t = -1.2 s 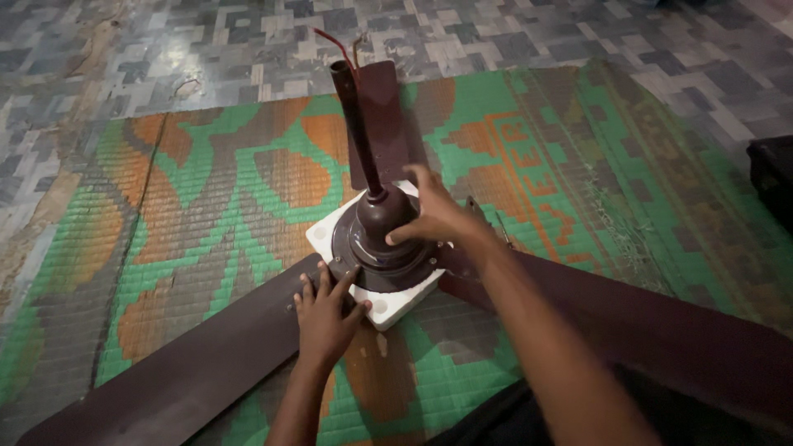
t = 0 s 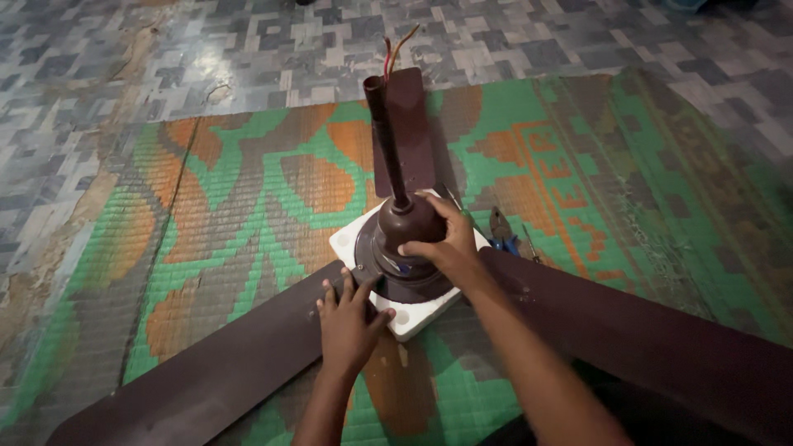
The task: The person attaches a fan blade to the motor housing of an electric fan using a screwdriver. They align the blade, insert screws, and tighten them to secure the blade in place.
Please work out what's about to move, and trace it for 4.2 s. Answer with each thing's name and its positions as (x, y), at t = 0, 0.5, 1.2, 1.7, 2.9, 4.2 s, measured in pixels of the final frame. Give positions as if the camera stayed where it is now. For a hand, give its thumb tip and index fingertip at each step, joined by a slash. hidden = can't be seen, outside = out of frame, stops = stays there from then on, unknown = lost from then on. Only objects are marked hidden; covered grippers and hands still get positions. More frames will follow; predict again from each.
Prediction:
brown bell-shaped fan canopy: (409, 225) (406, 158) (392, 151) (391, 151) (412, 228) (408, 223)
right hand: (403, 252)/(412, 201) (381, 185)/(411, 106) (376, 188)/(414, 111) (368, 186)/(412, 110) (413, 252)/(423, 185) (399, 251)/(425, 195)

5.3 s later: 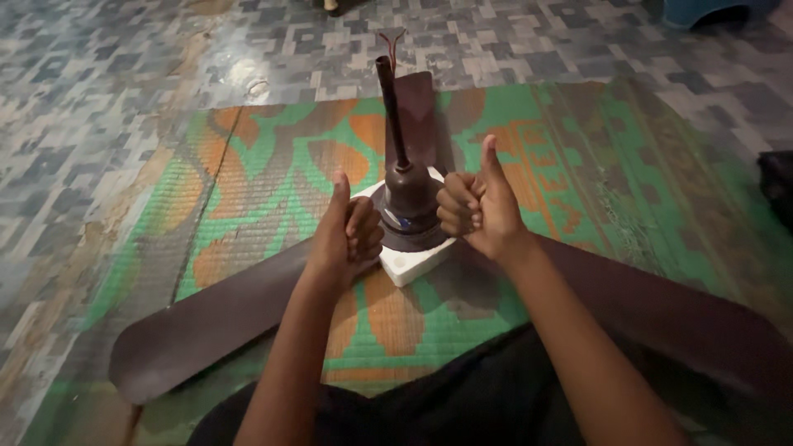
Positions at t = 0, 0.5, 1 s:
left hand: (337, 176)/(345, 232) (342, 174)/(348, 231) (338, 199)/(343, 212)
right hand: (498, 137)/(481, 202) (505, 136)/(488, 203) (539, 169)/(525, 207)

